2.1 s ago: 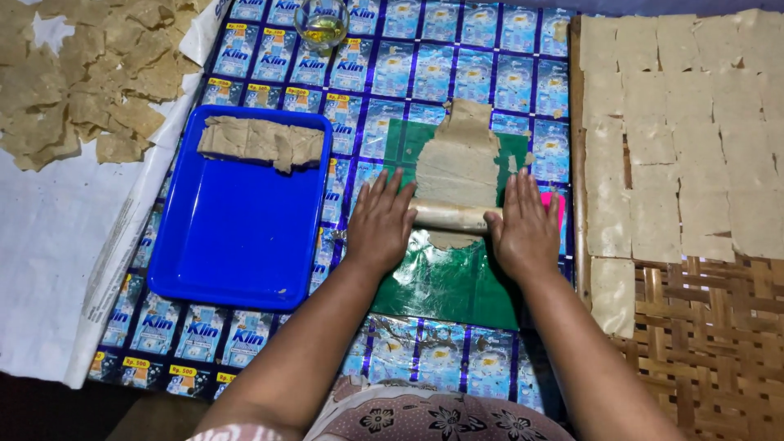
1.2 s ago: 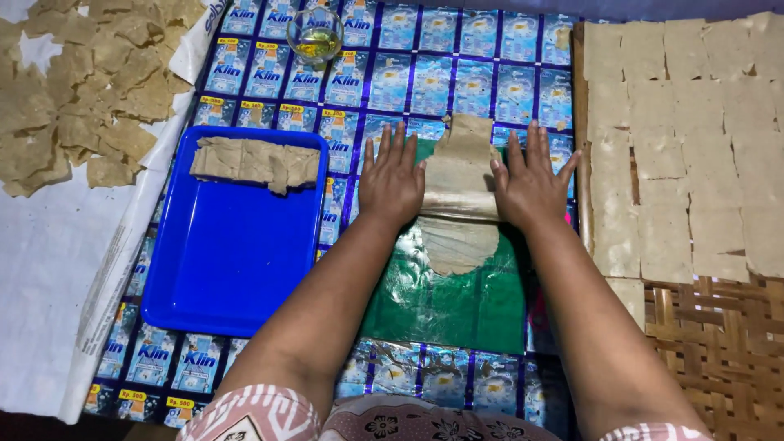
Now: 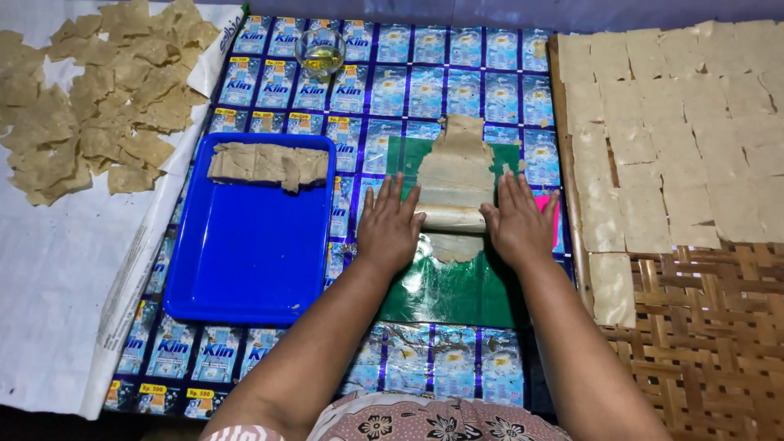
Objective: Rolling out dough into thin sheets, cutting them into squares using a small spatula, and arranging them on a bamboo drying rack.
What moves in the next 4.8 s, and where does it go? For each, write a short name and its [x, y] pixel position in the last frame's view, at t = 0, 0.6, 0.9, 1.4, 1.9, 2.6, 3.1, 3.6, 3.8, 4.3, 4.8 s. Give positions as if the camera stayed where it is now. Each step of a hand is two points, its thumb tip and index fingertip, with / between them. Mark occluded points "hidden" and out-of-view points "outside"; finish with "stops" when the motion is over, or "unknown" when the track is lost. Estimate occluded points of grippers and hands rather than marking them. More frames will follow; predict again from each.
wooden rolling pin: [451, 219] [442, 206] [442, 178] [442, 170] [443, 198] [438, 225] [433, 239] [426, 207] [366, 180] [352, 182] [354, 180]
pink spatula: [552, 220] [552, 220] [552, 220] [552, 220] [552, 220] [552, 220] [552, 220] [538, 224] [530, 223] [540, 196] [512, 184]
left hand: [423, 219]/[417, 189] [413, 209]/[405, 172] [413, 143]/[403, 118] [409, 143]/[408, 120] [412, 175]/[403, 170] [405, 233]/[404, 201] [404, 261]/[401, 226] [395, 258]/[372, 236] [368, 243]/[340, 209] [362, 240]/[363, 218] [365, 240]/[364, 217]
right hand: [483, 210]/[503, 181] [472, 204]/[496, 179] [474, 143]/[487, 123] [470, 138]/[482, 115] [481, 182]/[493, 166] [477, 240]/[501, 203] [479, 269]/[500, 230] [523, 240]/[552, 240] [523, 240]/[550, 237] [556, 212]/[549, 195] [526, 189]/[527, 189]

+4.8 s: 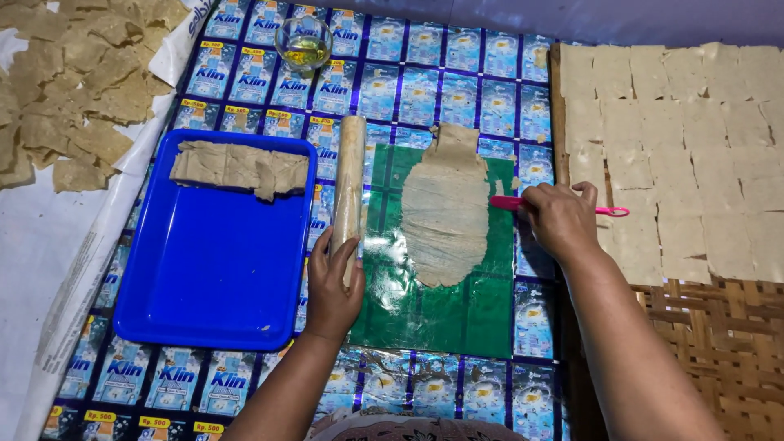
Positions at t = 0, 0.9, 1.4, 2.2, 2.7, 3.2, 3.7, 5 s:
pink spatula: [514, 203] [471, 197] [436, 193] [519, 251] [492, 268] [489, 265] [466, 264] [473, 288]
right hand: [529, 209]/[530, 209] [482, 200]/[485, 201] [445, 199]/[448, 196] [533, 264]/[535, 258] [509, 276]/[506, 275] [508, 275]/[505, 274] [481, 268]/[480, 270] [467, 304]/[479, 307]

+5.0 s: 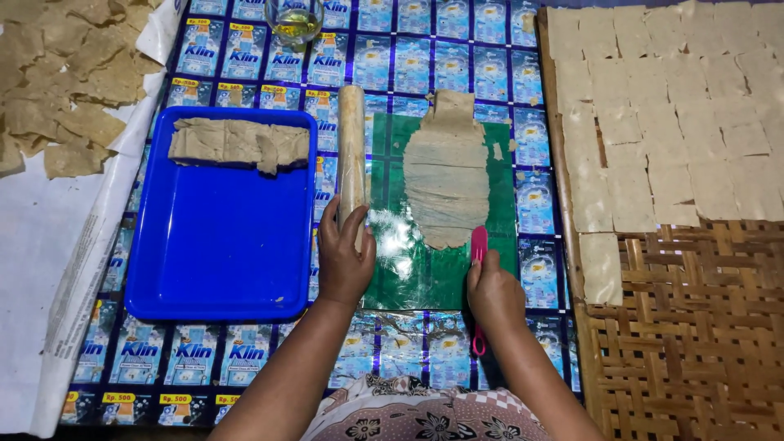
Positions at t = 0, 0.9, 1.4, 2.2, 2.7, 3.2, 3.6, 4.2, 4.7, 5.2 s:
pink spatula: [479, 250] [480, 197] [482, 186] [444, 247] [444, 224] [445, 200] [446, 174] [504, 255] [496, 164] [504, 194]
narrow dough scrap: hidden hidden hidden hidden hidden hidden hidden hidden [483, 165] [506, 165]
right hand: [474, 265]/[485, 269] [475, 210]/[484, 216] [479, 198]/[490, 203] [438, 267]/[447, 270] [438, 239]/[447, 245] [440, 215]/[449, 221] [443, 188]/[452, 193] [533, 284]/[511, 255] [528, 175]/[505, 175] [515, 215]/[517, 223]

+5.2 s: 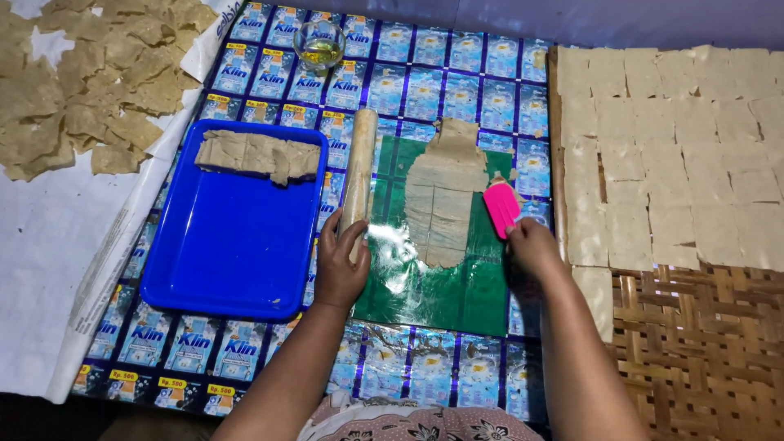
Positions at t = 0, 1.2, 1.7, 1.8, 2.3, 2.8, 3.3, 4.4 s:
pink spatula: [502, 211] [409, 254] [424, 261] [422, 232] [431, 223] [493, 169] [487, 192] [476, 211]
rolled dough sheet: [441, 200] [441, 200] [441, 200] [441, 200] [441, 200] [441, 200] [441, 200] [454, 211]
crumpled dough scrap: hidden [396, 251] [404, 244] [411, 221] [413, 206] [426, 169] stops
left hand: [364, 243]/[368, 222] [364, 246]/[369, 226] [365, 244]/[368, 223] [365, 244]/[369, 223] [363, 242]/[367, 221] [362, 243]/[366, 222] [362, 243]/[365, 222] [416, 222]/[427, 210]
right hand: [512, 232]/[514, 240] [426, 282]/[418, 263] [457, 275]/[432, 264] [451, 233]/[452, 234] [449, 227]/[461, 228] [514, 184]/[516, 182] [509, 202]/[512, 202] [489, 225]/[489, 229]

